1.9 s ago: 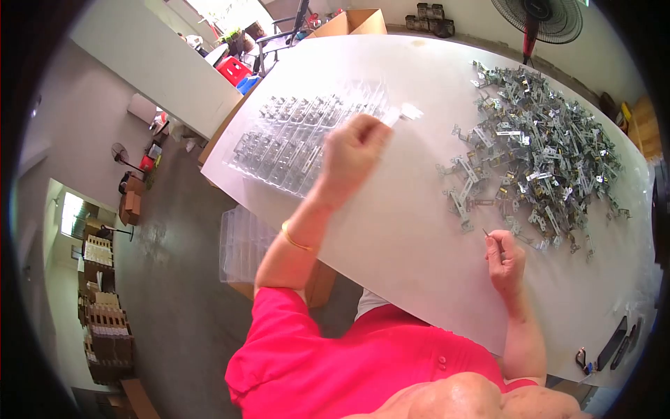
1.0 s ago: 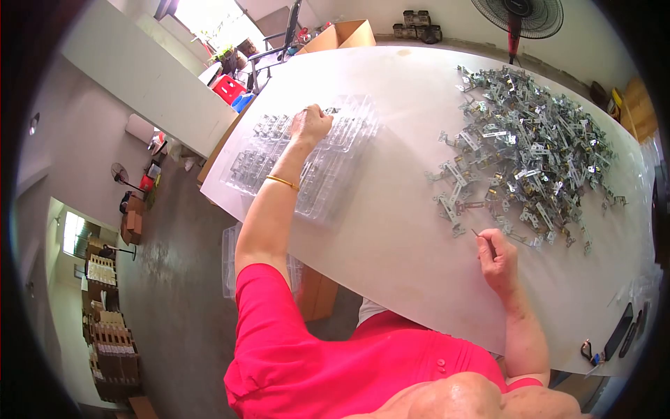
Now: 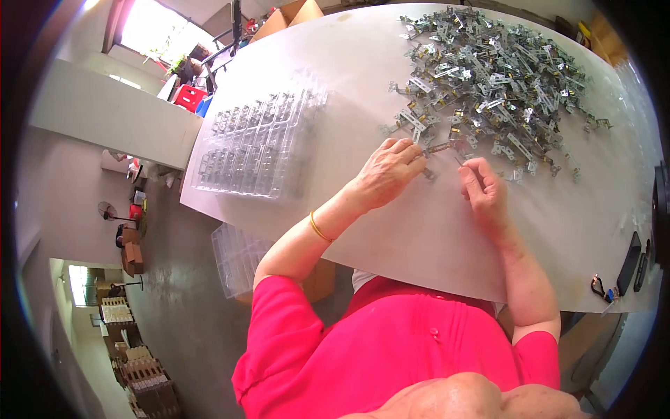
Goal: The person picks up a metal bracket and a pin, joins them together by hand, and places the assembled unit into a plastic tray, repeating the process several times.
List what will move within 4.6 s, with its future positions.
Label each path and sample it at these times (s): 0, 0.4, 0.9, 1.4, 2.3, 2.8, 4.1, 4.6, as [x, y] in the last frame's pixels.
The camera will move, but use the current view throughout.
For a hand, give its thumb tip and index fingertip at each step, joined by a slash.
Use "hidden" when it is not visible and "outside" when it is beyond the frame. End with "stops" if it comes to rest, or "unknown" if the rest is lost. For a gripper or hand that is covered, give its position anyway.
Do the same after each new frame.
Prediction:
silver metal bracket: [424, 169] [410, 169] [439, 160] [436, 164] [446, 181] [435, 167] [445, 181] [446, 175]
left hand: [414, 171]/[422, 161] [413, 147]/[419, 154] [438, 159]/[440, 167] [435, 166]/[431, 168] [441, 179]/[440, 176] [429, 163]/[434, 171] [441, 178]/[440, 185] [426, 161]/[445, 154]
right hand: [462, 170]/[463, 174] [460, 174]/[458, 176] [461, 174]/[459, 177] [457, 179]/[459, 175] [459, 172]/[459, 168] [458, 175]/[459, 177] [471, 172]/[471, 172] [478, 168]/[474, 167]

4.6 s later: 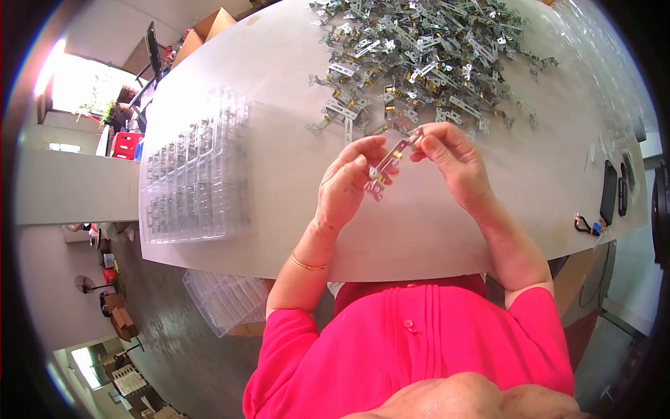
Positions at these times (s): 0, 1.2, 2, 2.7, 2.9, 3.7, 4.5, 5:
silver metal bracket: [390, 161] [375, 168] [395, 176] [376, 159] [374, 160] [390, 181] [389, 181] [389, 155]
thin metal pin: [414, 146] [393, 158] [403, 156] [394, 153] [395, 154] [396, 163] [393, 163] [411, 140]
left hand: [363, 154]/[383, 139] [372, 158]/[388, 158] [396, 176]/[393, 167] [368, 155]/[387, 159] [369, 158]/[386, 160] [397, 184]/[394, 170] [397, 183]/[390, 163] [385, 175]/[383, 132]
right hand: [424, 146]/[419, 146] [403, 165]/[406, 165] [408, 163]/[409, 159] [404, 161]/[406, 163] [404, 162]/[407, 164] [401, 171]/[401, 164] [402, 165]/[403, 164] [418, 147]/[419, 142]

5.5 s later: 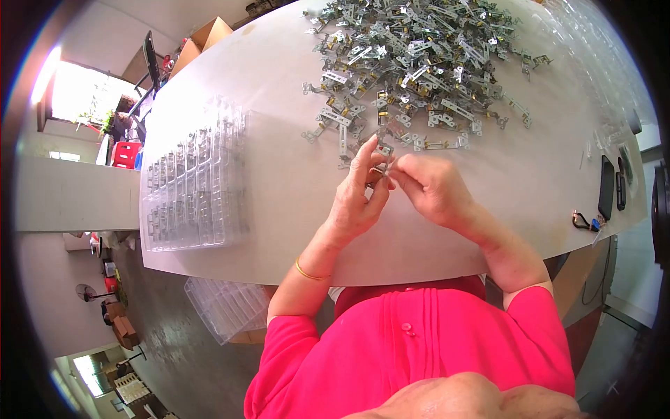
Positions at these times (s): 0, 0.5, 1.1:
silver metal bracket: [382, 166] [291, 134] [283, 136]
thin metal pin: [389, 171] [390, 156] [380, 171]
left hand: [381, 181]/[371, 136] [295, 144]/[287, 130] [277, 142]/[272, 142]

